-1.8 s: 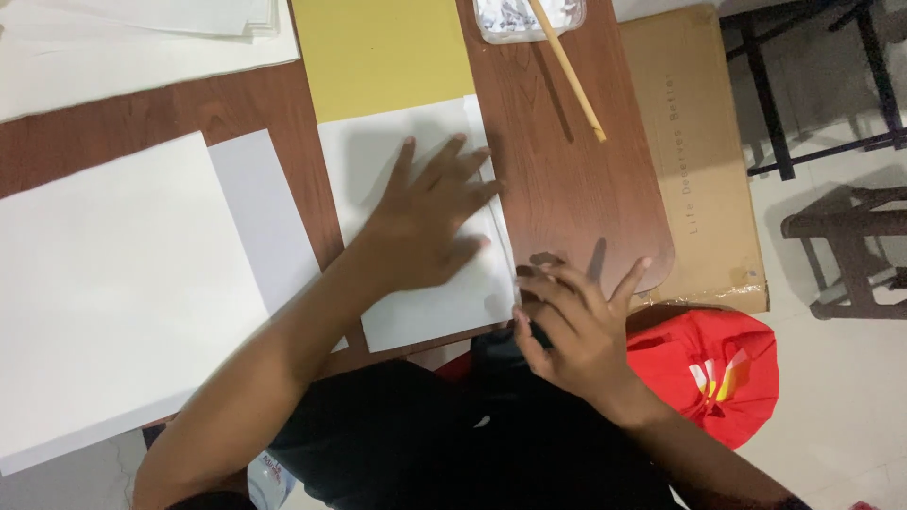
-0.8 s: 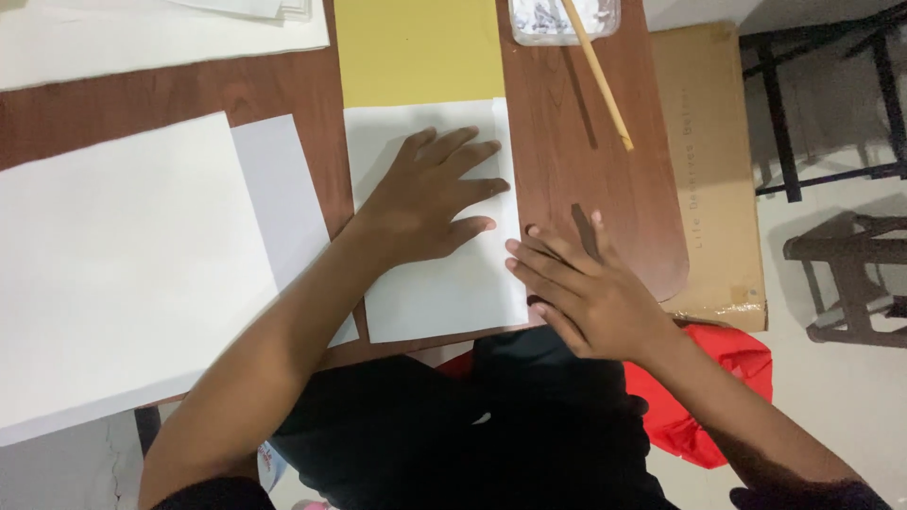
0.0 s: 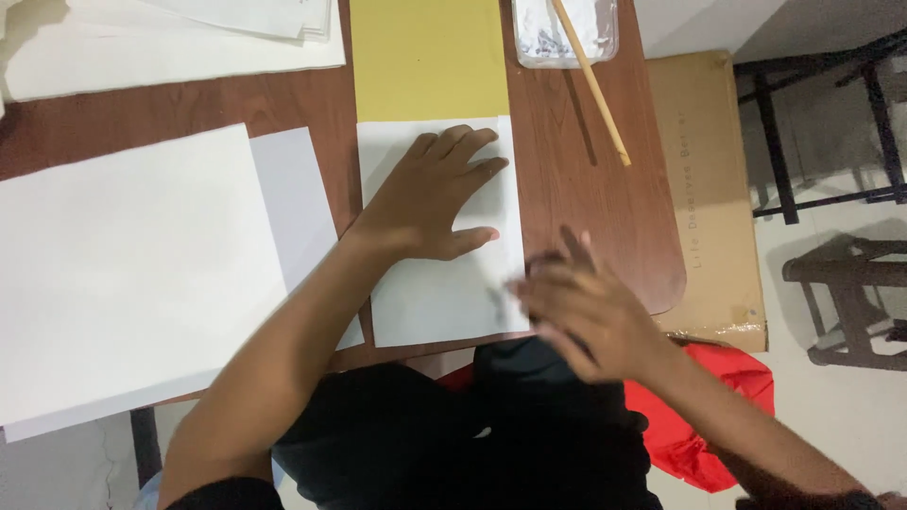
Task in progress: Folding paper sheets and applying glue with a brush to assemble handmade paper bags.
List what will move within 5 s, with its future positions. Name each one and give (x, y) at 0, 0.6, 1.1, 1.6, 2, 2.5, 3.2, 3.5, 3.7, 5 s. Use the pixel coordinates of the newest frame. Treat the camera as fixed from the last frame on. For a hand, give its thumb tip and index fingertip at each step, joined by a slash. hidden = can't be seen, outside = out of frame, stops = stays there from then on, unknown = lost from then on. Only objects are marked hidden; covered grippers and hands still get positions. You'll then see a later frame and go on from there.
white folded paper bag: (444, 231) (441, 225) (449, 227) (456, 232) (451, 231) (446, 228) (452, 234) (457, 255) (453, 259) (455, 271)
yellow card template: (429, 54) (429, 54) (429, 54) (429, 54) (429, 54) (429, 54) (429, 54) (429, 54) (429, 54) (430, 111)
greyish-white paper sheet: (295, 210) (295, 210) (295, 210) (354, 293) (314, 241) stops
left hand: (491, 237)/(497, 170) (486, 231)/(475, 146) (479, 223)/(472, 145) (473, 63)/(485, 54) (377, 185)/(368, 151) (435, 341)/(445, 286) (410, 306)/(451, 251) (417, 312)/(463, 245) (448, 297)/(451, 240) (455, 279)/(451, 287)
right hand: (534, 329)/(513, 297) (511, 213)/(507, 187) (528, 344)/(530, 320) (505, 346)/(518, 302) (491, 344)/(509, 296) (513, 317)/(506, 292) (501, 295)/(494, 260) (500, 291)/(506, 260) (497, 284)/(500, 245) (485, 282)/(493, 282)

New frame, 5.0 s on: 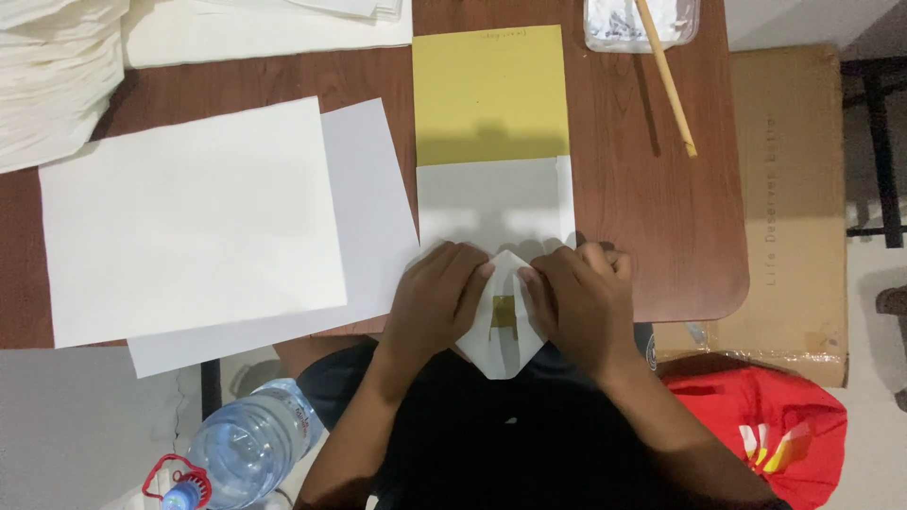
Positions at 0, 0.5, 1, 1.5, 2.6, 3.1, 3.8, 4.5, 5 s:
white folded paper bag: (497, 255) (497, 249) (496, 251) (496, 236) (507, 211) (496, 195) (492, 203) stops
yellow card template: (490, 95) (489, 94) (489, 94) (489, 94) (498, 59) (492, 36) (487, 43) stops
wooden glue brush: (662, 62) (662, 62) (662, 62) (662, 62) (662, 62) (662, 62) outside outside outside
greyish-white paper sheet: (368, 198) (368, 198) (368, 198) (368, 198) (362, 159) (352, 140) stops
left hand: (497, 261)/(492, 270) (494, 241)/(479, 239) (484, 246)/(482, 240) (506, 326)/(488, 233) (492, 291)/(496, 189) (485, 278)/(524, 184) (474, 225)/(497, 189) (472, 242)/(494, 188) (474, 238)/(496, 186)
right hand: (527, 269)/(535, 271) (511, 248)/(536, 254) (513, 242)/(541, 246) (512, 216)/(540, 222) (513, 296)/(523, 205) (626, 222)/(637, 229) outside outside outside

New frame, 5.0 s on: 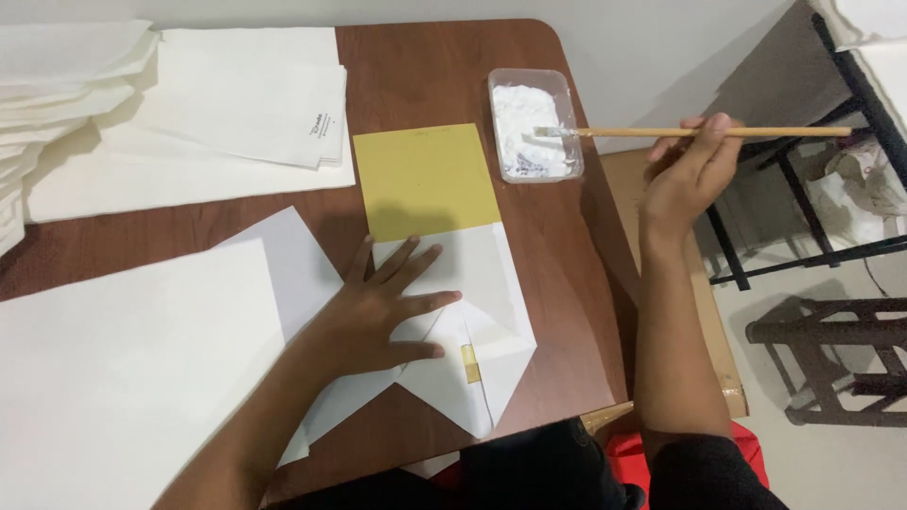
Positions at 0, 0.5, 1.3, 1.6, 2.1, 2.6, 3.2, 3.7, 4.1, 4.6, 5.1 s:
wooden glue brush: (692, 132) (656, 133) (666, 134) (613, 175) (555, 202) (572, 205) (574, 215) (582, 225) (588, 231) stops
left hand: (440, 353)/(453, 301) (441, 354)/(454, 300) (439, 362)/(454, 294) (441, 372)/(455, 295) stops
right hand: (724, 123)/(682, 124) (680, 119)/(646, 131) (696, 119)/(667, 137) (611, 140)/(608, 162) (522, 194)/(529, 217) (545, 186)/(548, 206) (535, 205)/(540, 226) (540, 222)/(541, 237) (547, 221)/(548, 238) (542, 226)/(546, 241) (543, 227)/(544, 246)

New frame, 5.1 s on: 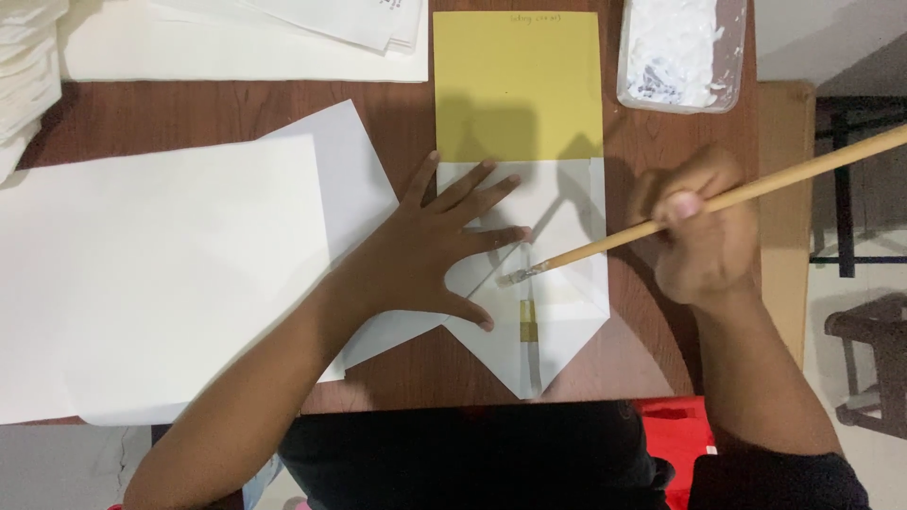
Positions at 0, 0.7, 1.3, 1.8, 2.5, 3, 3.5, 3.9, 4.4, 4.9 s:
wooden glue brush: (716, 203) (734, 208) (737, 208) (768, 336) (732, 374) (718, 400) (744, 404) (712, 392) (854, 290) (904, 202)
right hand: (681, 190)/(668, 213) (697, 194)/(682, 205) (713, 186)/(701, 212) (796, 354)/(752, 333) (691, 357)/(674, 343) (679, 376)/(661, 359) (715, 391)/(688, 369) (681, 375)/(652, 358) (898, 326)/(869, 296) (905, 172)/(840, 192)

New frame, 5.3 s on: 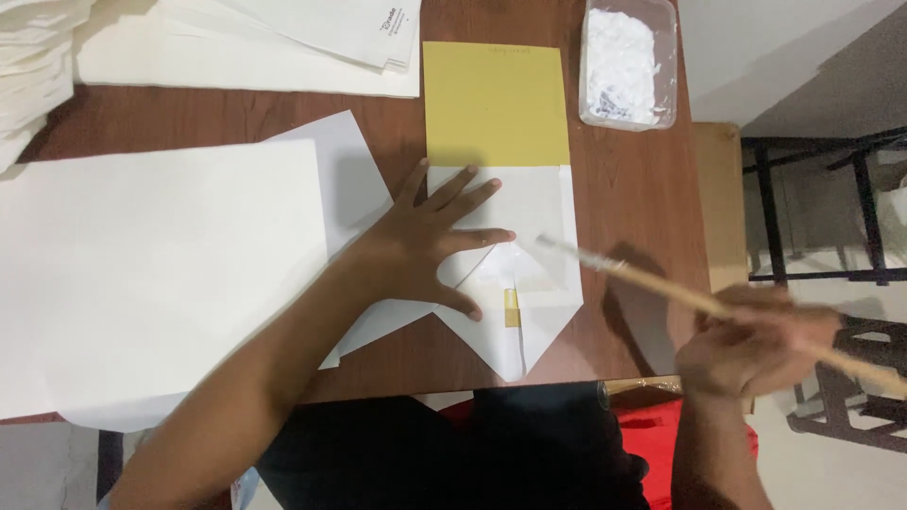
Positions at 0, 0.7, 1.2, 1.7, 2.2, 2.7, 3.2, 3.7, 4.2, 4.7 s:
wooden glue brush: (730, 313) (708, 345) (712, 361) (660, 339) (673, 324) (677, 329) (728, 380) (741, 361) (755, 138) (670, 139)
greyish-white paper sheet: (353, 191) (353, 191) (353, 191) (353, 191) (353, 191) (353, 191) (353, 191) (353, 191) (351, 177) (373, 217)
left hand: (478, 320)/(510, 237) (483, 320)/(513, 237) (483, 323)/(514, 238) (482, 326)/(515, 237) (481, 326)/(514, 226) (481, 326)/(513, 213) (480, 326)/(512, 214) (479, 325)/(505, 213) (484, 270)/(482, 222) (467, 306)/(456, 279)
right hand: (780, 321)/(757, 308) (694, 342)/(659, 316) (695, 355)/(650, 339) (645, 330)/(608, 320) (661, 318)/(635, 304) (669, 321)/(628, 314) (699, 375)/(665, 353) (756, 356)/(719, 340) (750, 139)/(749, 129) (711, 179)/(684, 135)

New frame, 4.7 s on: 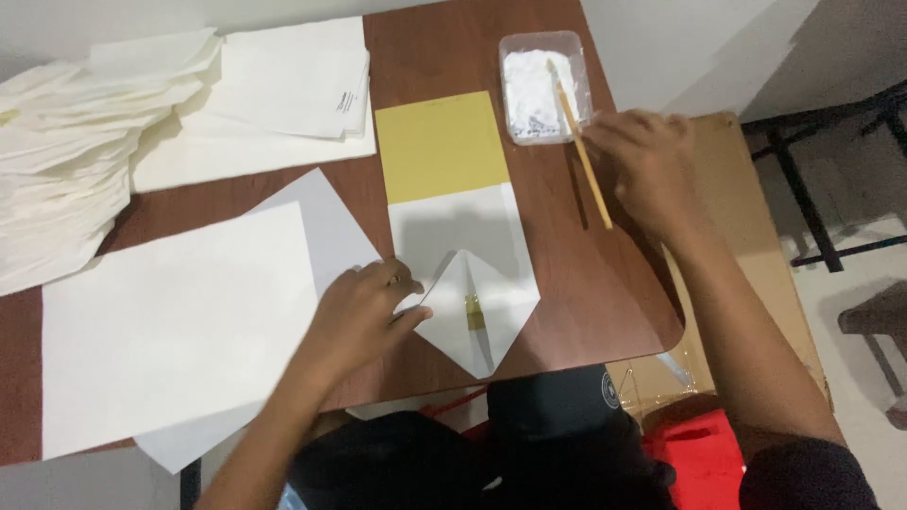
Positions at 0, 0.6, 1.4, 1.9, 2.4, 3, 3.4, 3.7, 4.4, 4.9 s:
left hand: (425, 310)/(418, 290) (428, 306)/(420, 299) (430, 294)/(428, 287) (431, 286)/(434, 283) (436, 290)/(441, 287) (434, 302)/(437, 297) (435, 308)/(439, 303) (440, 308)/(446, 299) (448, 323)/(453, 316) (450, 320)/(451, 317)
right hand: (627, 166)/(587, 135) (509, 292)/(501, 270) (498, 281)/(490, 266) (498, 281)/(492, 274) (488, 291)/(486, 279) (488, 292)/(484, 287) (490, 298)/(486, 297) (492, 298)/(487, 299) (494, 303)/(494, 298) (493, 310)/(490, 313)

